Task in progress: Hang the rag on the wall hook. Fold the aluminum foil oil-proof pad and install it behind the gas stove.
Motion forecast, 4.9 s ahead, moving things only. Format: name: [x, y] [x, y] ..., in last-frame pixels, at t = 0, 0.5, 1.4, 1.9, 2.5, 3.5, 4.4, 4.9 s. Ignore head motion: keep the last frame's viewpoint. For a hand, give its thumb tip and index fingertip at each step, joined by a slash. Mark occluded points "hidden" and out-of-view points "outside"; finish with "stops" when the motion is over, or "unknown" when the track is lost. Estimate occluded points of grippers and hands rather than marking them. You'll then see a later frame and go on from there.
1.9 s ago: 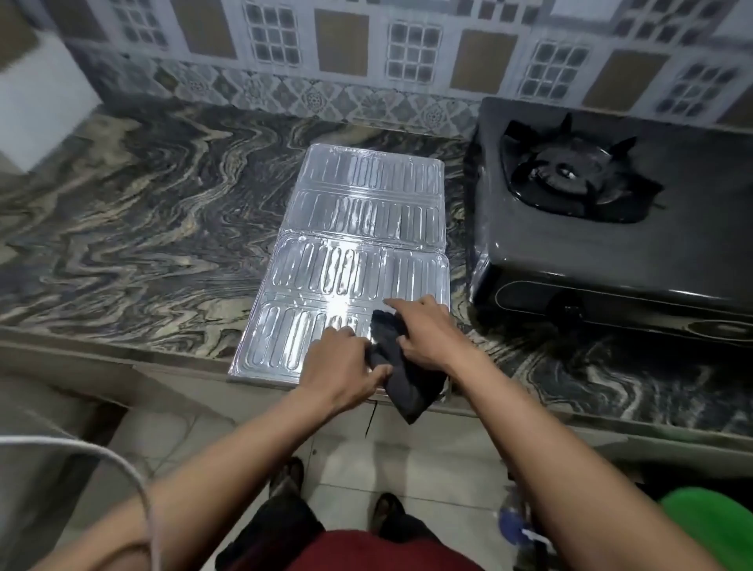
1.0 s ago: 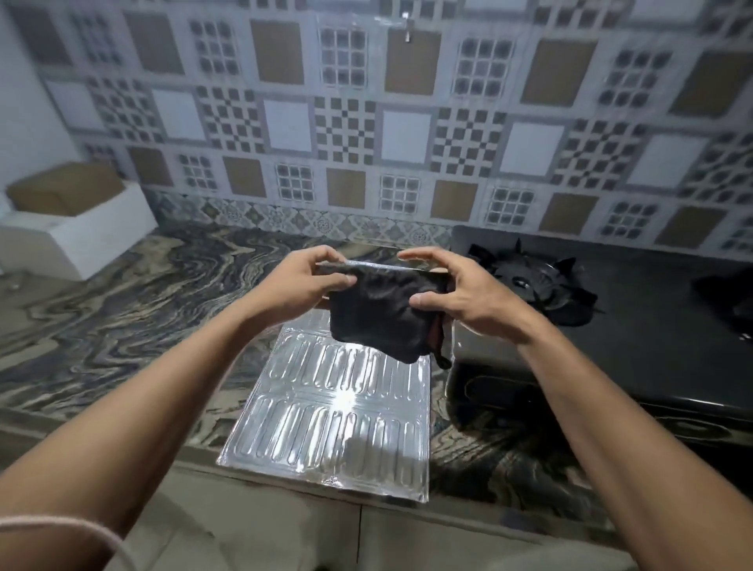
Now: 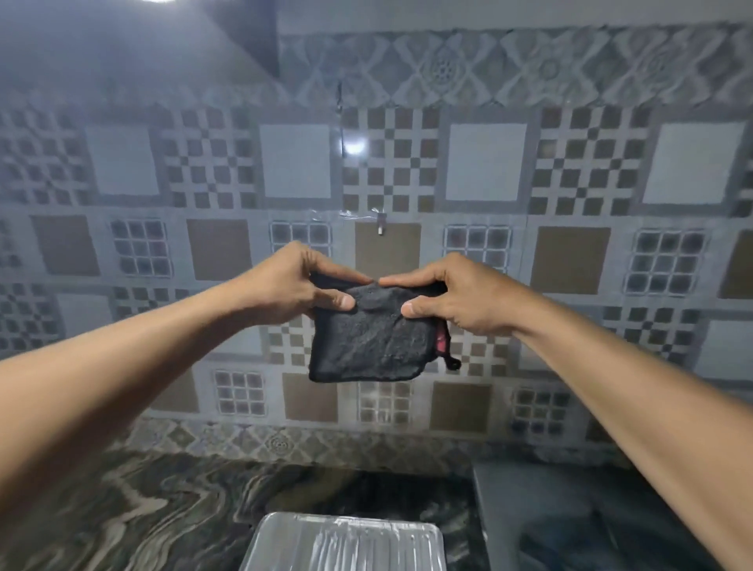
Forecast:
dark gray rag: [376, 333] [371, 226] [381, 246] [391, 248] stops
folding aluminum foil oil-proof pad: [347, 546] [347, 546] [347, 546] [347, 546] outside outside outside outside
left hand: [354, 303]/[369, 282] [367, 226]/[364, 209] [363, 260]/[344, 227] [328, 476]/[278, 479] outside outside outside [251, 486]/outside
right hand: [402, 309]/[376, 277] [392, 199]/[387, 193] [423, 268]/[413, 229] [373, 426]/[368, 372] outside outside [293, 490]/[297, 496] [296, 473]/[276, 483]

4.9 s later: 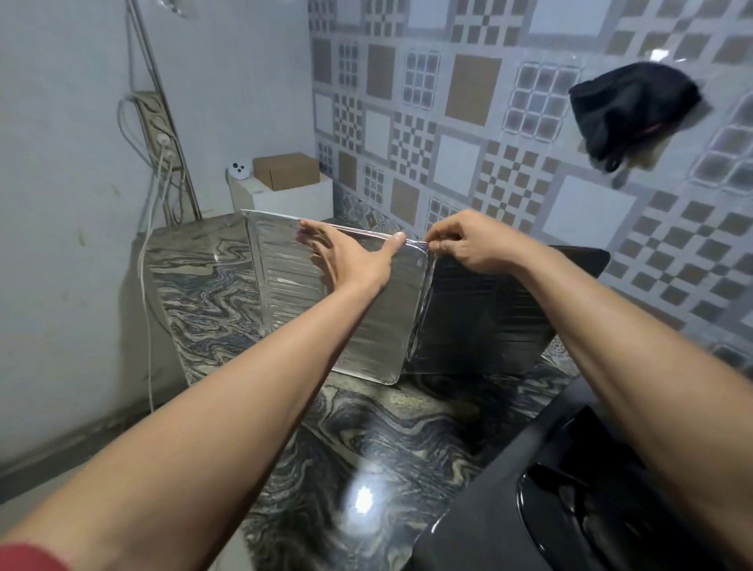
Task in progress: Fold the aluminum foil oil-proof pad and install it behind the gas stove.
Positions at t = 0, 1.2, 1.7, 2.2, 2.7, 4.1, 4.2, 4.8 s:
folding aluminum foil oil-proof pad: [409, 313] [497, 277] [536, 307] [623, 326] outside outside outside outside
left hand: [404, 233]/[303, 223] [401, 259]/[410, 237] [418, 269]/[455, 250] [475, 266]/[517, 238] [571, 308]/[625, 282] [618, 326]/[614, 305] [610, 324]/[617, 307] [585, 337]/[609, 290]
right hand: [431, 244]/[419, 246] [555, 233]/[533, 227] [591, 261]/[561, 240] [657, 270]/[610, 237] outside/[730, 261] [649, 286]/[646, 248] [653, 279]/[653, 244] [612, 316]/[640, 246]

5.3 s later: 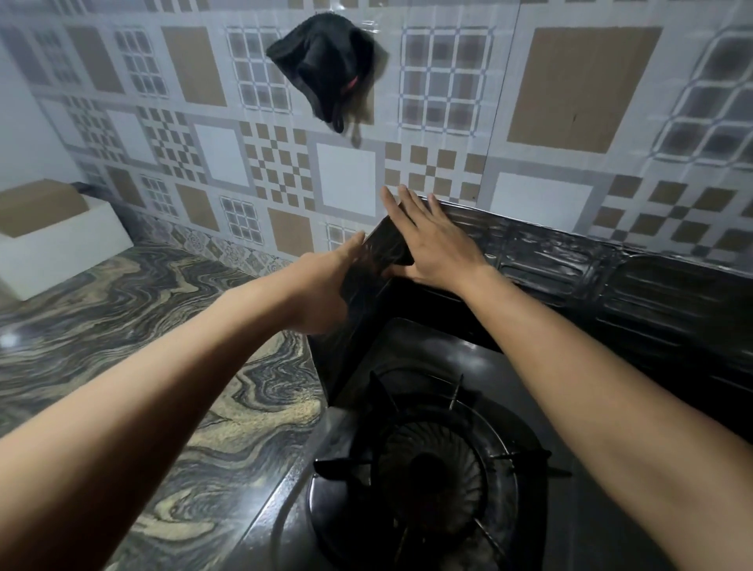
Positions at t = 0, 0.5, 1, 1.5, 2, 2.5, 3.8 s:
folding aluminum foil oil-proof pad: [547, 277] [569, 285] [547, 284] [548, 286] [547, 286] [540, 294] [542, 292]
left hand: [331, 299]/[361, 222] [379, 270]/[392, 213] [370, 258]/[394, 191] [383, 253]/[403, 197] [376, 253]/[401, 191] [426, 257]/[431, 196] [530, 308]/[540, 242]
right hand: [383, 272]/[388, 191] [466, 276]/[452, 220] [446, 262]/[437, 217] [442, 264]/[436, 213] [443, 270]/[434, 216] [599, 298]/[574, 262] [606, 319]/[607, 265]

